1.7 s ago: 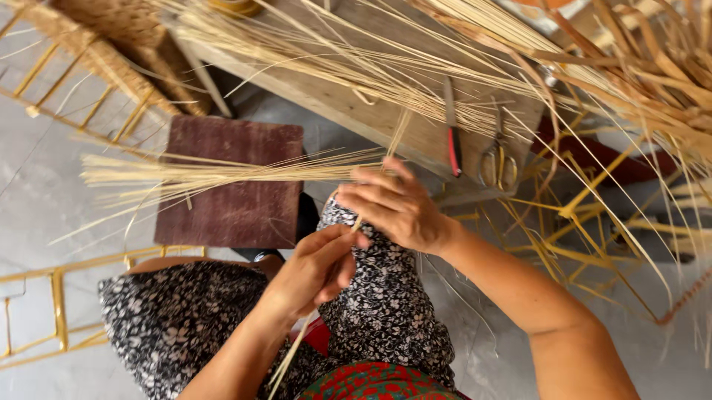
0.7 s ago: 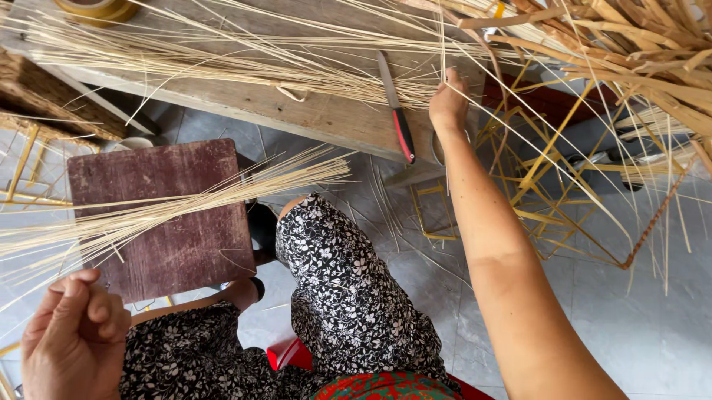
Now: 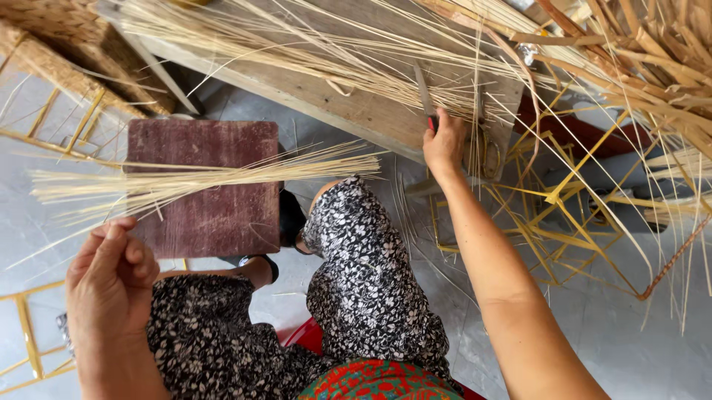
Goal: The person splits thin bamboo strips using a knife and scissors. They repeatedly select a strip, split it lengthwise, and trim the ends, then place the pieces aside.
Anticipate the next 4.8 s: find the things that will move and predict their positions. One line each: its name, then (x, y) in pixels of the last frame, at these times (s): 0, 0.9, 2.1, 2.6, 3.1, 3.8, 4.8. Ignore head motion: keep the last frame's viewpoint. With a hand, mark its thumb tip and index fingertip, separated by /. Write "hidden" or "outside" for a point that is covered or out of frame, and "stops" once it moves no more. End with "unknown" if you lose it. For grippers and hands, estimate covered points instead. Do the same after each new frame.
knife with red and black handle: (428, 109) (206, 157) (253, 77) (208, 160) (209, 188) (284, 298) (326, 254)
thin bamboo strip: hidden (172, 186) (204, 147) (160, 204) (157, 306) outside (174, 355)
left hand: (115, 229)/(127, 225) outside (58, 270)/(77, 260) (193, 275)/(211, 268) (101, 301)/(113, 292) (61, 365)/(76, 351) (135, 362)/(144, 352)
right hand: (428, 126)/(439, 104) (192, 184)/(194, 169) (179, 117)/(185, 110) (154, 212)/(163, 209) (156, 227)/(155, 233) (247, 359)/(229, 290) (284, 308)/(273, 290)

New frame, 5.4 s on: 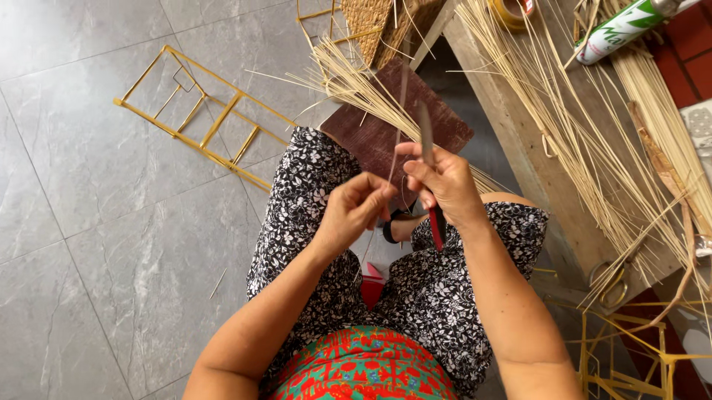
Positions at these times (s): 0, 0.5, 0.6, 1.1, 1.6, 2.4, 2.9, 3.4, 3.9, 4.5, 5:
knife with red and black handle: (431, 178) (417, 76) (438, 59) (435, 48) (435, 68) (431, 112) (388, 124) (356, 139) (379, 137) (397, 138) (411, 137)
yellow wire basket frame: (206, 117) (206, 117) (206, 117) (228, 82) (179, 71) (193, 117) (185, 111) (185, 111) (185, 111) (185, 111) (173, 126)
thin bamboo strip: (394, 164) (403, 89) (419, 85) (426, 29) (425, 38) (418, 89) (371, 93) (327, 140) (210, 139) (184, 167) (176, 202)
left hand: (388, 189)/(391, 194) (349, 130)/(354, 123) (269, 89)/(271, 79) (210, 62)/(211, 74) (200, 91)/(202, 92) (201, 168)/(203, 169) (187, 159)/(155, 144) (334, 161)/(315, 119) (226, 142)/(207, 132) (210, 159)/(206, 162) (170, 180)/(172, 178)
right hand: (410, 164)/(402, 153) (401, 78)/(396, 81) (422, 52)/(418, 56) (418, 39)/(413, 45) (417, 55)/(411, 59) (415, 92)/(406, 93) (369, 112)/(363, 112) (334, 134)/(325, 125) (356, 127)/(347, 121) (378, 125)/(369, 119) (393, 123)/(387, 117)

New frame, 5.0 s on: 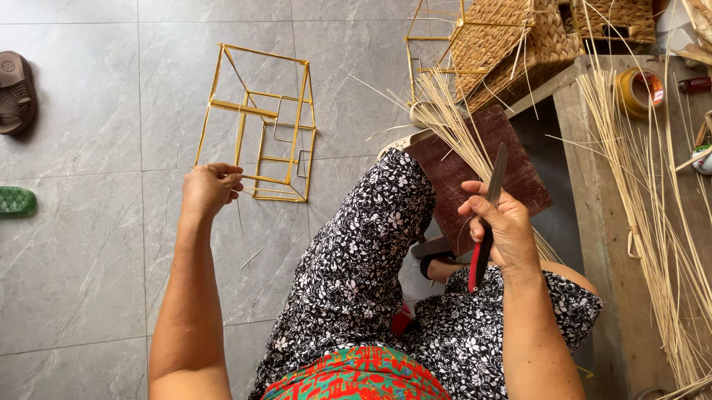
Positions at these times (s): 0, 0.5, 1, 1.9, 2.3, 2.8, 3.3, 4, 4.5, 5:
knife with red and black handle: (487, 217) (544, 216) (506, 184) (608, 190) (544, 217) (595, 233) (586, 259) (579, 218) (563, 284) (522, 373)
yellow wire basket frame: (258, 124) (256, 127) (251, 144) stops
thin bamboo strip: hidden hidden (497, 182) (583, 191) (542, 190) (517, 228) (463, 224) (411, 237) (425, 261) (430, 286)
left hand: (238, 173)/(240, 171) (234, 183)/(224, 174) (406, 150)/(414, 139) (446, 157)/(453, 151) (505, 224)/(504, 220) (419, 262)/(415, 269) (272, 264)/(282, 261) (330, 284)/(332, 285) (387, 304)/(395, 298) (405, 313)/(415, 319)
right hand: (474, 198)/(467, 187) (540, 189)/(527, 182) (503, 190)/(507, 187) (594, 169)/(594, 170) (537, 195)/(532, 199) (609, 205)/(606, 207) (612, 230)/(606, 232) (578, 223)/(583, 227) (615, 272)/(588, 245) (547, 359)/(520, 324)

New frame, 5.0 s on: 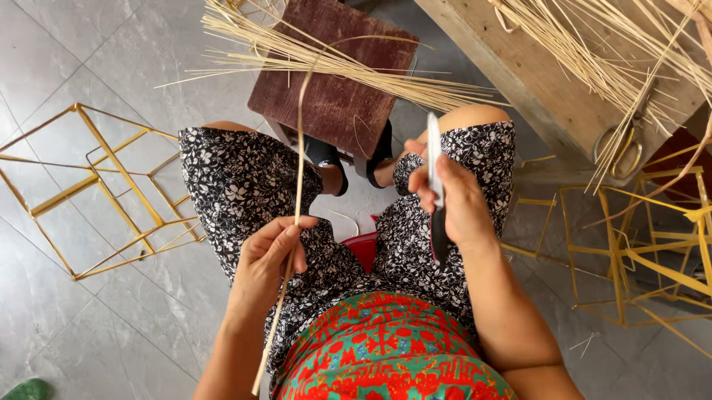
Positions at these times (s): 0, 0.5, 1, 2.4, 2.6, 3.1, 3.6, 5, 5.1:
knife with red and black handle: (436, 189) (382, 233) (420, 200) (525, 179) (531, 176) (544, 166) (582, 167) (435, 227) (455, 216)
thin bamboo strip: (299, 183) (353, 221) (375, 228) (422, 225) (421, 228) (419, 234) (344, 244) (362, 213) (337, 183)
left hand: (292, 225)/(312, 222) (332, 250)/(349, 247) (302, 309)/(320, 309) (277, 329)/(290, 335) (282, 329)/(294, 332) (280, 336)/(292, 337) (275, 320)/(291, 319) (318, 288)/(332, 277) (306, 273)/(320, 262)
right hand: (441, 159)/(410, 148) (366, 231)/(350, 198) (418, 197)/(413, 170) (542, 157)/(533, 138) (546, 154)/(539, 136) (553, 144)/(551, 131) (596, 137)/(600, 119) (424, 216)/(409, 189) (456, 207)/(436, 189)

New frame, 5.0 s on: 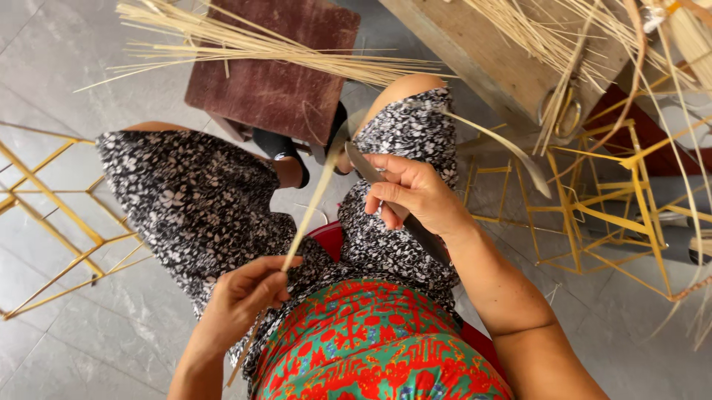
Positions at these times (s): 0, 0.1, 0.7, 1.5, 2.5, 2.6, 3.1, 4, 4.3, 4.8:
knife with red and black handle: (397, 202) (416, 188) (514, 23) (520, 41) stops
metal scissors: (565, 100) (565, 100) (565, 100) (569, 60) (582, 100) (582, 110) (513, 242) (519, 188) (519, 126) (580, 109)
thin bamboo strip: (317, 194) (286, 166) (226, 97) (227, 98) (287, 121) (298, 129) (361, 211) (402, 221) (418, 214) (383, 193)
left hand: (280, 276)/(295, 263) (266, 262)/(280, 250) (240, 219)/(256, 211) (227, 218)/(244, 210) (264, 215)/(282, 208) (273, 214)/(289, 208) (304, 295)/(323, 288) (378, 267)/(388, 279) (385, 269)/(394, 278) (326, 273)/(337, 280)
right hand: (376, 187)/(359, 162) (406, 174)/(386, 159) outside (560, 37)/(571, 45) (573, 104)/(581, 98) (575, 122)/(581, 109) (516, 268)/(497, 225) (481, 221)/(487, 184) (465, 159)/(484, 122) (538, 110)/(560, 90)

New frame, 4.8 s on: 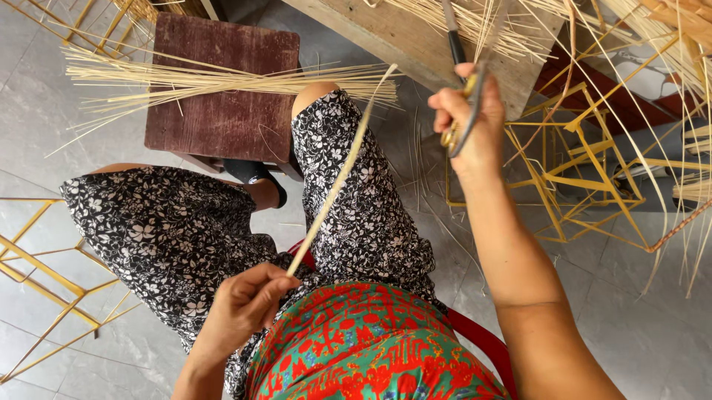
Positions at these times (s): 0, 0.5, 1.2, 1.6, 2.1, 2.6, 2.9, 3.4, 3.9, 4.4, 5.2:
knife with red and black handle: (454, 36) (454, 36) (454, 36) (454, 36) (454, 36) (454, 36) (462, 7) outside outside outside outside
metal scissors: (475, 83) (365, 173) (474, 61) (498, 25) (530, 38) (512, 39) stops
thin bamboo strip: (334, 194) (340, 166) (459, 68) (484, 49) (484, 37) hidden hidden hidden hidden hidden hidden
left hand: (283, 277)/(296, 282) (341, 216)/(344, 225) (327, 233)/(336, 229) (276, 218)/(284, 214) (236, 165)/(244, 162) (152, 69)/(164, 68) (133, 33)/(141, 34) (205, 39)/(213, 40) (237, 23)/(235, 21) (235, 27)/(235, 26) (237, 20)/(239, 24)
right hand: (442, 92)/(459, 70) (346, 200)/(355, 175) (449, 91)/(463, 72) (480, 41)/(497, 24) (510, 47)/(531, 35) (490, 18)/(500, 3) (446, 16)/outside outside outside outside outside

